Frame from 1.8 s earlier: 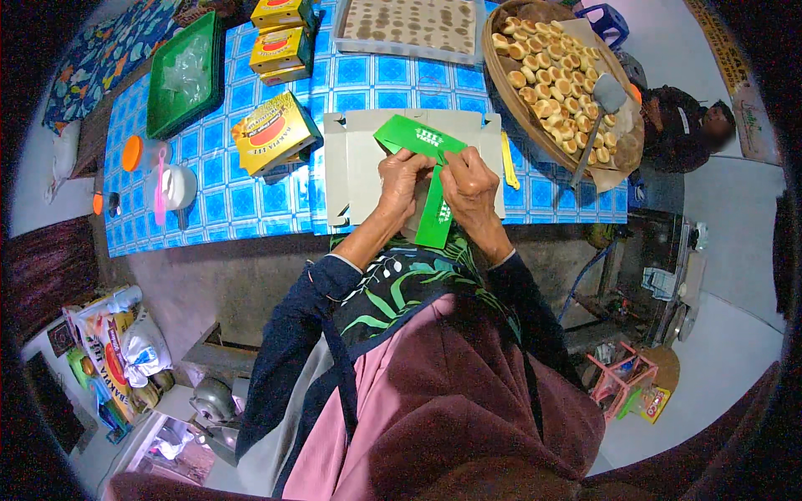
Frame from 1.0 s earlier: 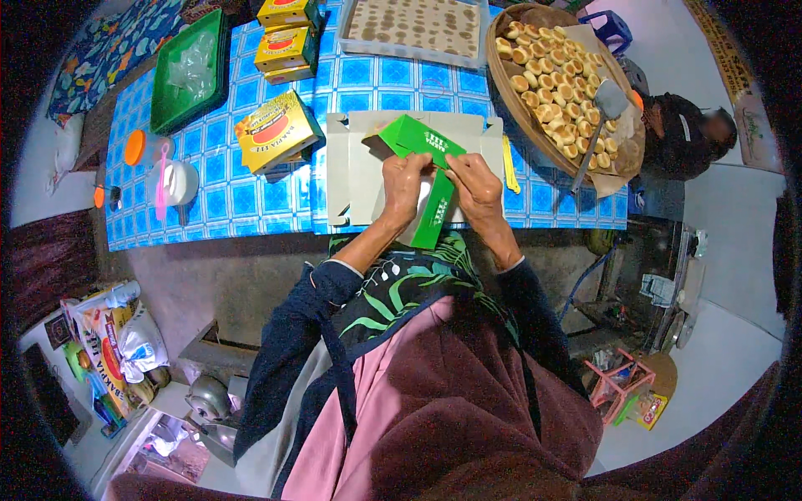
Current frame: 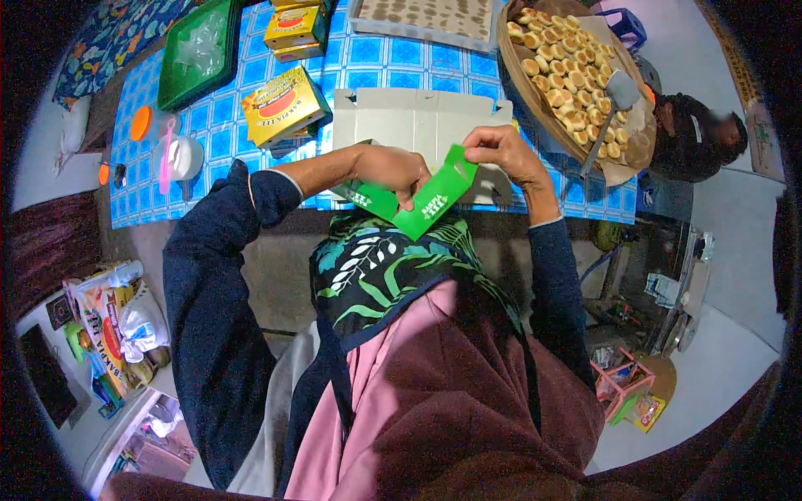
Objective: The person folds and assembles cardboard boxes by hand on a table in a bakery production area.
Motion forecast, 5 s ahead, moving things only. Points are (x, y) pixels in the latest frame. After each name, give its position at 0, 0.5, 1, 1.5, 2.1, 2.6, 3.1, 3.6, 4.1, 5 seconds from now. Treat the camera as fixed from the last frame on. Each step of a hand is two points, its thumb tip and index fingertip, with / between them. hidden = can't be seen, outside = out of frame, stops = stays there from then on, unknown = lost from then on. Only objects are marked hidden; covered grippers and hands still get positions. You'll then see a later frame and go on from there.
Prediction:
yellow and green cardboard box: (407, 198) (407, 196) (403, 192) (402, 191) (399, 179) (424, 162) (436, 155) (426, 168) (413, 183) (343, 179)
left hand: (409, 214)/(422, 212) (422, 207)/(446, 196) (421, 204)/(447, 194) (422, 203)/(442, 194) (429, 193)/(453, 174) (458, 120)/(473, 139) (404, 130)/(386, 114) (379, 139)/(392, 140) (392, 165)/(393, 163) (316, 160)/(314, 157)
right hand: (466, 156)/(464, 154) (455, 183)/(459, 170) (459, 181)/(460, 170) (460, 177)/(463, 171) (460, 168)/(447, 151) (455, 161)/(465, 135) (478, 177)/(474, 140) (469, 168)/(466, 150) (474, 205)/(454, 182) (383, 167)/(395, 137)

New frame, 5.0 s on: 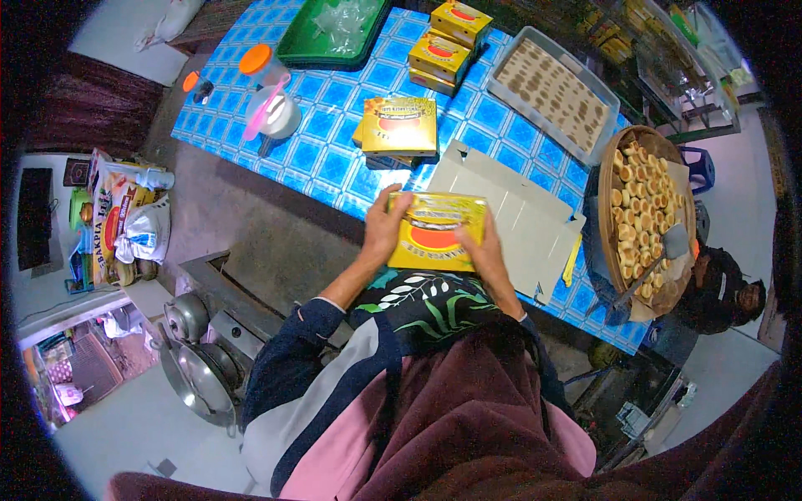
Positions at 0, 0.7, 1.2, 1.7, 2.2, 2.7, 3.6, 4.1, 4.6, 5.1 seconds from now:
yellow and green cardboard box: (437, 232) (358, 168) (390, 140) stops
yellow and green cardboard box: (508, 219) (508, 219) (508, 219) (508, 219) (506, 223) (521, 230) (513, 207) (487, 210) (494, 208) (495, 207)
closed yellow pastry box: (400, 125) (400, 125) (419, 85) stops
left hand: (408, 196)/(403, 189) (350, 175)/(327, 175) (368, 146)/(364, 148) (401, 198)/(397, 183) (430, 215)/(418, 186) (435, 217)/(418, 186) (475, 168)/(481, 161) (463, 175)/(465, 168) (467, 173)/(462, 173) (465, 166)/(469, 192)
right hand: (463, 230)/(480, 206) (387, 188)/(415, 168) (414, 130)/(427, 106) (539, 257)/(552, 260) (548, 262)/(558, 264) (557, 266)/(571, 251) (572, 183)/(580, 169) (473, 182)/(477, 184) (471, 184)/(471, 182) (497, 228)/(498, 222)

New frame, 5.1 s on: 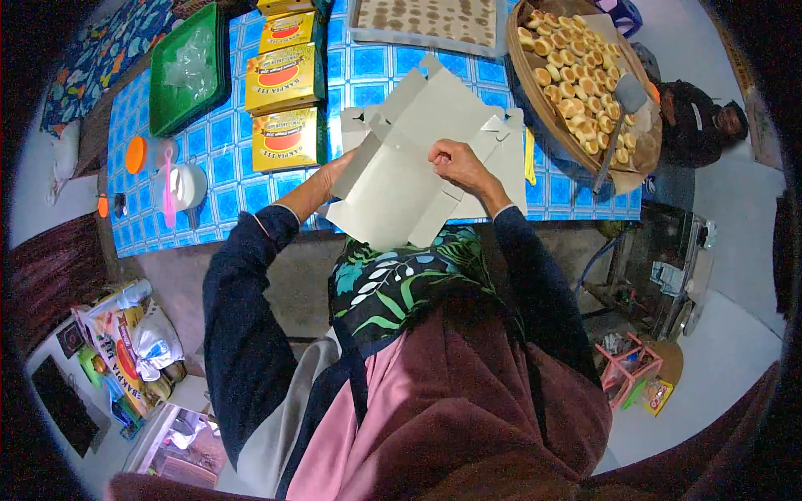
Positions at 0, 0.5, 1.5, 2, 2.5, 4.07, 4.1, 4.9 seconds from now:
yellow and green cardboard box: (414, 157) (423, 155) (452, 153) (445, 149) (421, 140) (408, 149) (408, 149) (471, 141)
left hand: (371, 127)/(392, 147) (399, 132)/(412, 149) (413, 154)/(423, 166) (400, 159)/(412, 170) (358, 132)/(377, 141) (381, 148)/(375, 146) (381, 148)/(375, 145) (393, 112)/(391, 95)
right hand: (439, 166)/(436, 160) (439, 172)/(439, 165) (442, 175)/(438, 164) (444, 181)/(446, 180) (413, 154)/(411, 153) (391, 149)/(390, 154) (393, 148)/(391, 152) (513, 194)/(518, 189)

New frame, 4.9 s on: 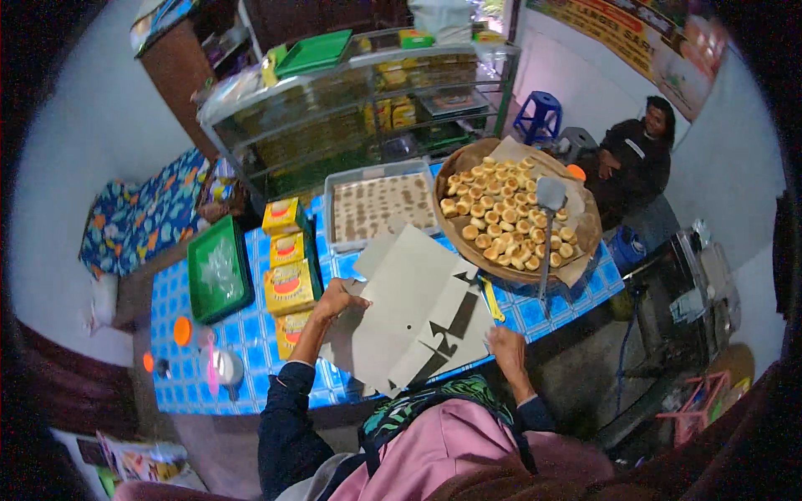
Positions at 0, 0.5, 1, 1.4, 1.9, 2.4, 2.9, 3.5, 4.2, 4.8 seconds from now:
yellow and green cardboard box: (403, 311) (411, 315) (403, 327) (414, 326) (381, 323) (384, 316) (398, 324) (393, 330) (385, 326) (386, 314)
left hand: (370, 304)/(367, 292) (371, 286)/(360, 271) (387, 288)/(387, 288) (459, 315)/(455, 305) (409, 307)/(404, 306) (432, 328)/(431, 328) (443, 336)/(443, 335) (434, 337)/(436, 338) (432, 330)/(433, 332) (413, 326)/(412, 327)
right hand: (488, 336)/(492, 330) (456, 315)/(457, 288) (443, 363)/(426, 334) (438, 291)/(432, 273) (442, 322)/(430, 308) (458, 333)/(458, 318) (451, 342)/(455, 340) (445, 342)/(452, 338) (440, 337)/(442, 334) (493, 319)/(496, 323)

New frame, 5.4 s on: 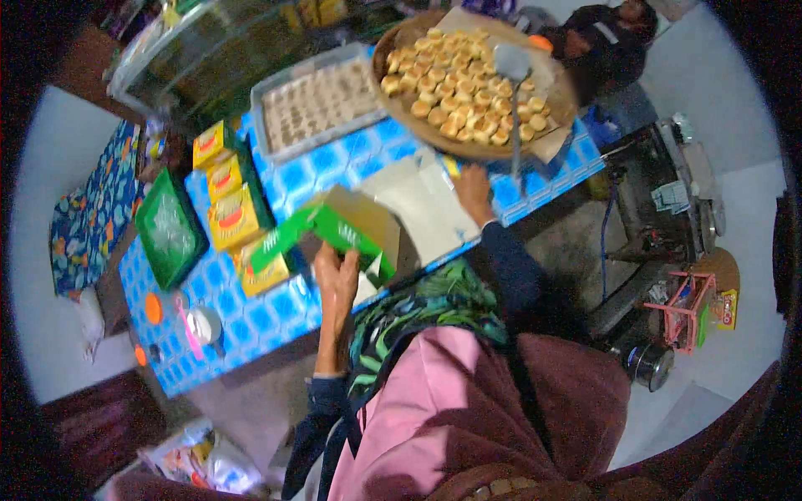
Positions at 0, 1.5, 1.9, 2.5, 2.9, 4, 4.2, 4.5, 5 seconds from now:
yellow and green cardboard box: (328, 228) (335, 227) (336, 233) (341, 221) (343, 227) (351, 236) (354, 228) (352, 222) (353, 204)
yellow utility knife: (452, 168) (393, 241) (405, 248) (453, 207) (461, 197) (465, 209) stops
left hand: (358, 243)/(354, 235) (376, 242)/(377, 236) (369, 240)/(365, 237) (365, 235)/(356, 225) (368, 232)/(378, 231) (399, 244)/(401, 243) (403, 241)/(403, 237) (402, 234)/(398, 229) (368, 254)/(370, 238)
right hand: (466, 174)/(471, 175) (416, 251)/(406, 236) (426, 258)/(409, 243) (460, 219)/(457, 202) (467, 206)/(460, 194) (412, 247)/(412, 244) (416, 245)/(412, 236) (412, 241)/(406, 228) (389, 232)/(393, 226)

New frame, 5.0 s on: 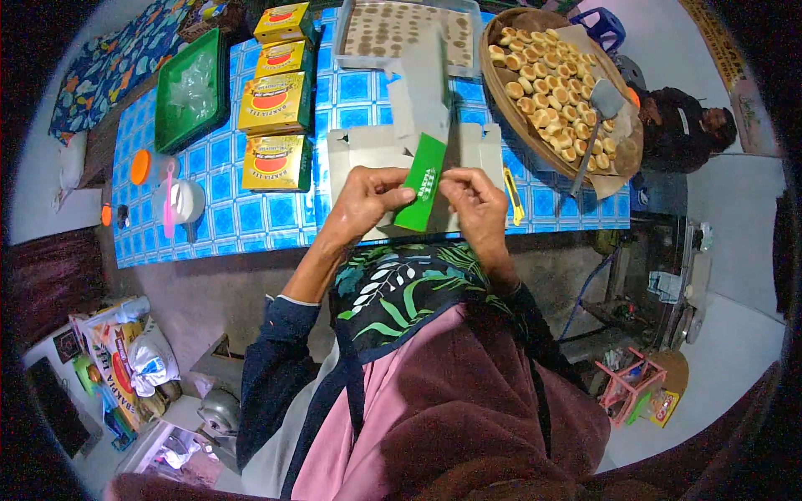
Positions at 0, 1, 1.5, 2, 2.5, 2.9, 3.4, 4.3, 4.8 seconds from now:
yellow and green cardboard box: (424, 140) (409, 212) (404, 211) (410, 211) (409, 202) (403, 197) (399, 192) (394, 232) (396, 236)
left hand: (419, 196)/(423, 181) (389, 239)/(401, 230) (390, 241)/(401, 236) (390, 243)/(403, 238) (392, 241)/(404, 236) (394, 186)/(397, 188) (403, 187)/(410, 188) (424, 215)/(428, 212) (425, 222)/(429, 222)
right hand: (444, 184)/(449, 181) (422, 229)/(423, 220) (417, 240)/(419, 235) (417, 244)/(420, 242) (419, 235)/(416, 231) (410, 237)/(405, 231) (453, 145)/(457, 127) (441, 216)/(435, 205) (447, 225)/(442, 218)

